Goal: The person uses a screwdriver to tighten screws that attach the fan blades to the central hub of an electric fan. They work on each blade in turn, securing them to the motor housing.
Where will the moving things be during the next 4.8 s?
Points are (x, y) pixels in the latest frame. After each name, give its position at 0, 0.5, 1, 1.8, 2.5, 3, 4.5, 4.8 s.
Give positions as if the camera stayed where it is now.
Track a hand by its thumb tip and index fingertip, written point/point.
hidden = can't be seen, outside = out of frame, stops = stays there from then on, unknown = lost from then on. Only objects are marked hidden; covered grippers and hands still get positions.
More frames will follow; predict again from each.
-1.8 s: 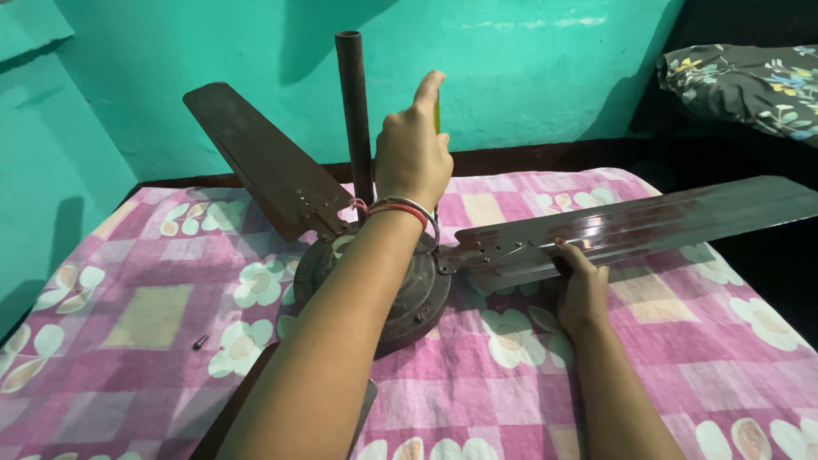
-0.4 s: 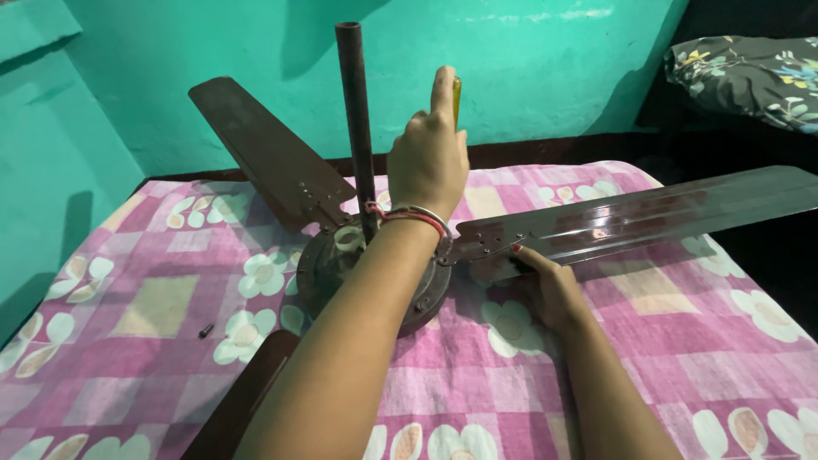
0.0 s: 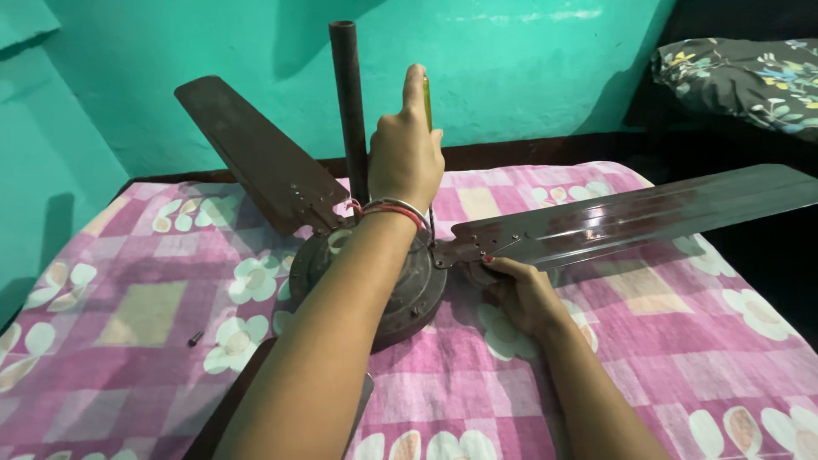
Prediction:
yellow-handled screwdriver: (428, 118) (429, 141) (546, 318) (457, 383) stops
left hand: (437, 132)/(416, 67) (444, 144)/(419, 71) (503, 323)/(535, 292) (440, 301)/(426, 247) (439, 301)/(429, 250) (440, 299)/(426, 255) (157, 327)/(159, 318) (154, 328)/(149, 301)
right hand: (490, 260)/(471, 257) (491, 255)/(473, 254) (496, 254)/(473, 259) (492, 257)/(478, 253) (493, 257)/(477, 254) (534, 238)/(630, 257) (214, 339)/(209, 344) (225, 320)/(209, 325)

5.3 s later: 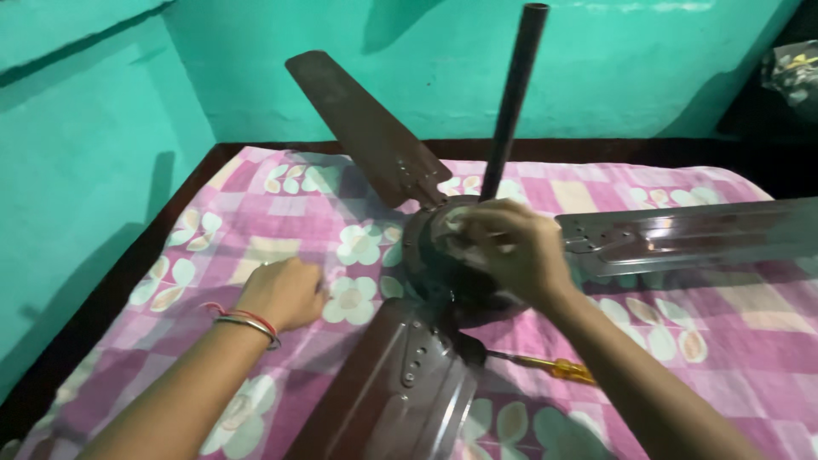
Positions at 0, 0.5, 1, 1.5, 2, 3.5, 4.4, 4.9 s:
yellow-handled screwdriver: (560, 368) (560, 368) (624, 357) (600, 197) (585, 176) (605, 143) (613, 136) (637, 126)
left hand: (316, 289)/(313, 286) (533, 320)/(531, 324) (570, 366)/(580, 353) (591, 216)/(588, 135) (573, 195)/(558, 118) (593, 161)/(600, 74) (619, 144)/(620, 71) (619, 152)/(652, 63)
right hand: (472, 227)/(465, 216) (618, 229)/(619, 215) (609, 234)/(611, 221) (571, 249)/(567, 232) (559, 254)/(555, 240) (548, 257)/(548, 241) (547, 258)/(548, 242) (547, 259)/(552, 248)

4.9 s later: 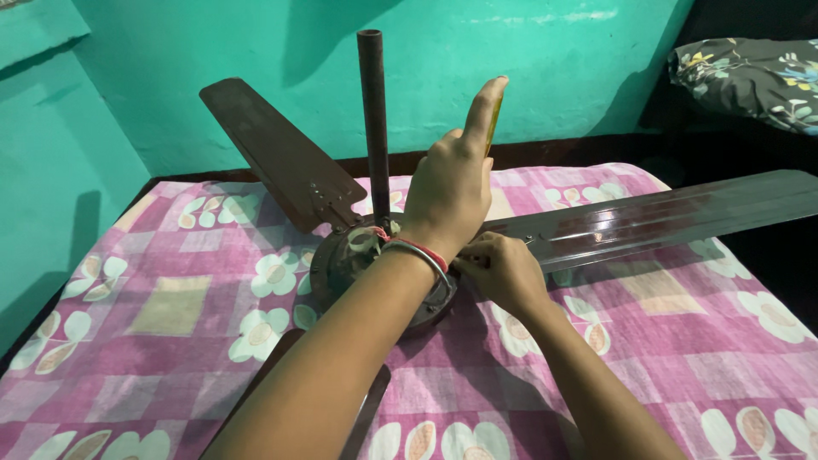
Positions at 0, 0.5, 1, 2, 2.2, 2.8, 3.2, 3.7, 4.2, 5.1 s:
yellow-handled screwdriver: (491, 134) (477, 141) (477, 140) (475, 135) (480, 135) (485, 136) (488, 135) (481, 130) (471, 133) (474, 136)
left hand: (491, 158)/(497, 74) (483, 156)/(478, 77) (485, 158)/(481, 73) (481, 155)/(471, 72) (484, 154)/(477, 69) (494, 152)/(487, 69) (492, 152)/(492, 75) (486, 150)/(486, 64) (476, 151)/(473, 71) (479, 153)/(475, 72)

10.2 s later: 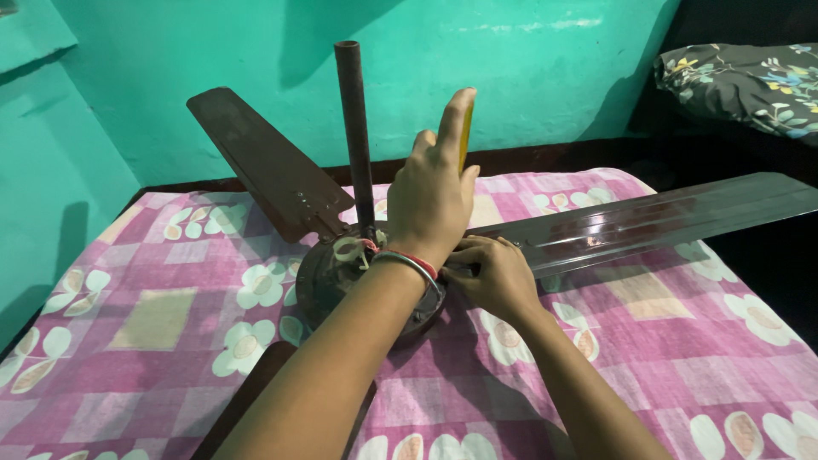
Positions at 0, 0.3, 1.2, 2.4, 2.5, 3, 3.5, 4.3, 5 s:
yellow-handled screwdriver: (464, 151) (467, 154) (468, 137) (470, 138) (468, 138) (467, 143) (462, 141) (472, 136) (464, 150)

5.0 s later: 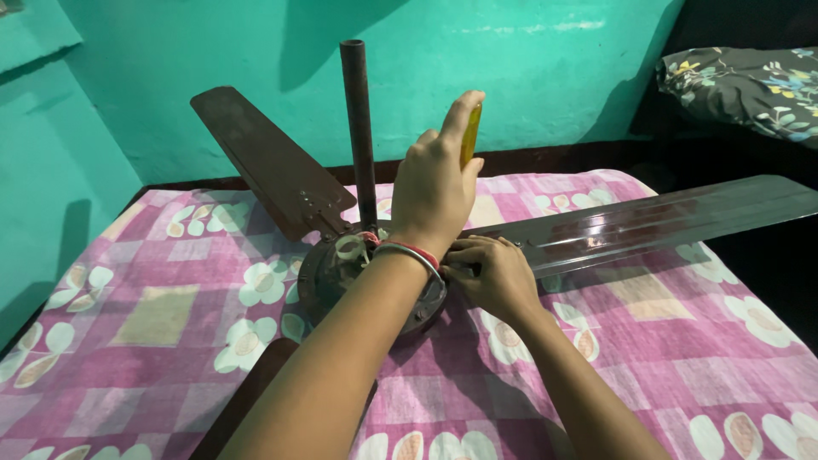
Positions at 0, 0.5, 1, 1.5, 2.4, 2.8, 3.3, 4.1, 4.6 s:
yellow-handled screwdriver: (468, 151) (459, 152) (459, 149) (466, 139) (465, 151) (461, 149) (465, 148) (459, 141) (473, 126)
left hand: (481, 161)/(476, 90) (473, 156)/(466, 90) (471, 158)/(464, 86) (473, 163)/(464, 86) (470, 169)/(467, 90) (468, 164)/(465, 88) (480, 154)/(471, 95) (477, 142)/(469, 94) (483, 132)/(477, 90)

